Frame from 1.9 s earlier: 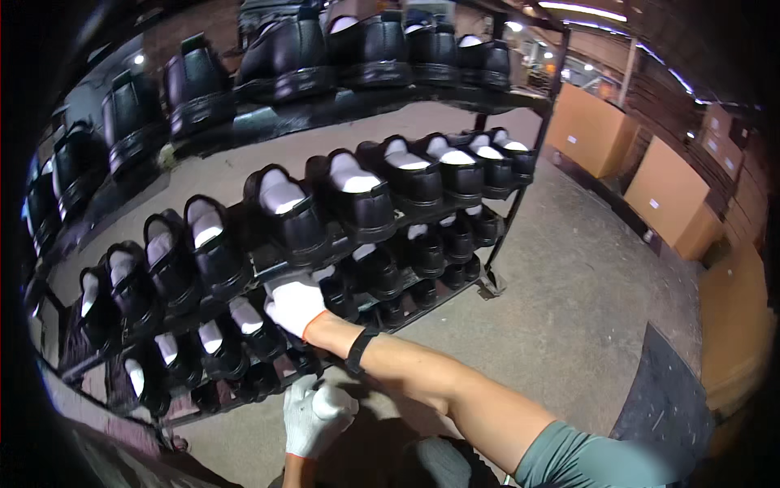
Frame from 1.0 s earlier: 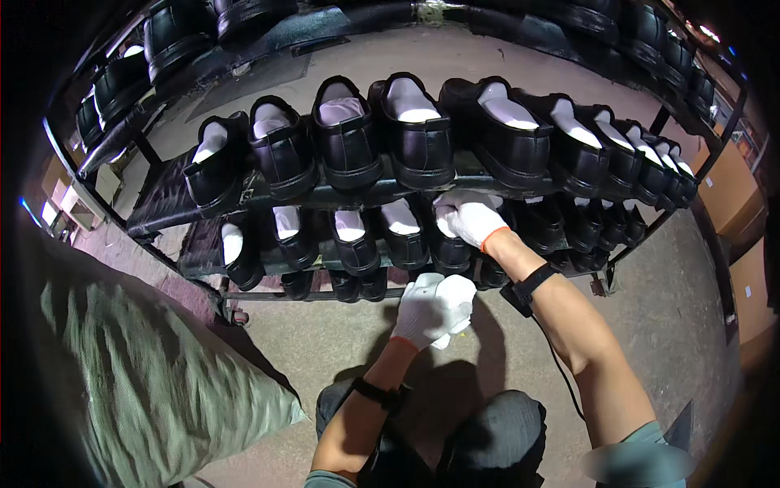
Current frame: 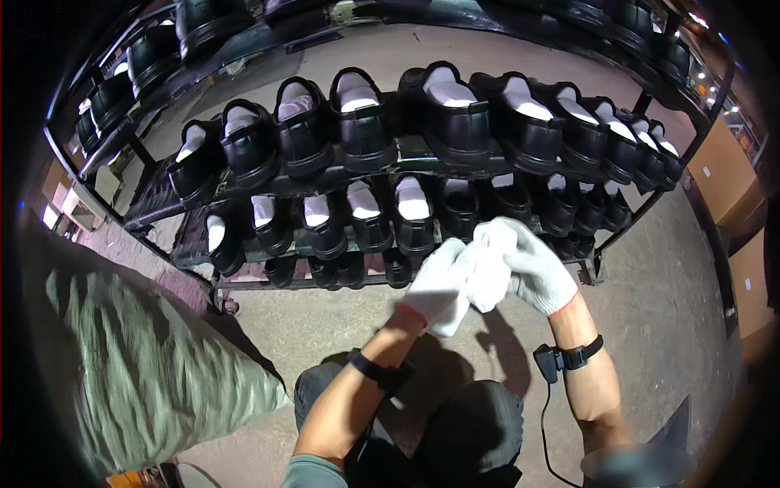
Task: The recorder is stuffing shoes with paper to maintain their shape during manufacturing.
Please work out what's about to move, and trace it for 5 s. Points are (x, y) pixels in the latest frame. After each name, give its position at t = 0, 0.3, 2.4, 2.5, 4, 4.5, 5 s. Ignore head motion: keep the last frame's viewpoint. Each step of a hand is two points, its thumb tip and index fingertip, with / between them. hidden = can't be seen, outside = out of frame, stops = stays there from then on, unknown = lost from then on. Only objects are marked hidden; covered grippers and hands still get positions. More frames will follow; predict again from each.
white paper shoe stuffer: (489, 266) (466, 193) (458, 198) stops
white paper shoe stuffer: (448, 315) (462, 319) (514, 185) (513, 186) (530, 191) stops
left hand: (478, 262)/(477, 261) (484, 262)/(479, 268) (411, 329)/(408, 316) (412, 329)/(409, 317) (524, 314)/(526, 308) (81, 236)/(79, 223) unknown
right hand: (511, 247)/(493, 218) (472, 173)/(480, 164) (514, 180)/(514, 172) (514, 183)/(513, 176) (556, 182)/(558, 177) unknown

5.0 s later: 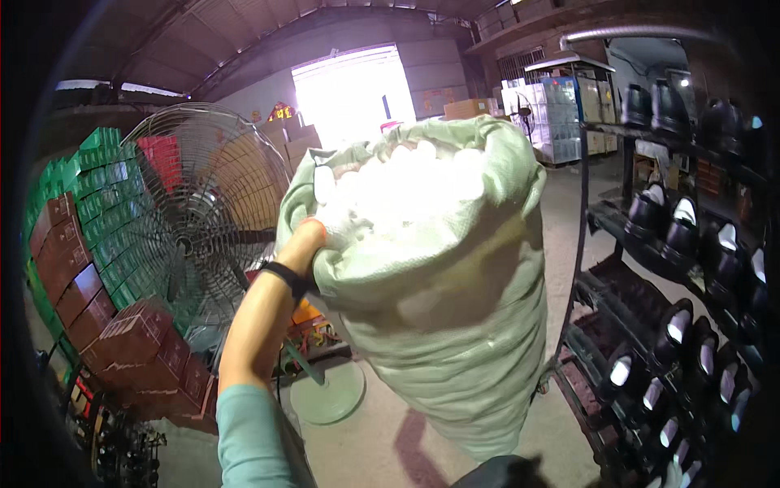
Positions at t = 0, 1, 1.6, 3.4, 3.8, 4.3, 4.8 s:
white paper shoe stuffer: hidden (394, 229) (444, 158) hidden hidden hidden hidden
left hand: (369, 220)/(368, 195) (384, 270)/(391, 265) (362, 167)/(344, 146) unknown
right hand: (684, 465)/(695, 455) (409, 253)/(428, 236) (454, 208)/(478, 179) unknown

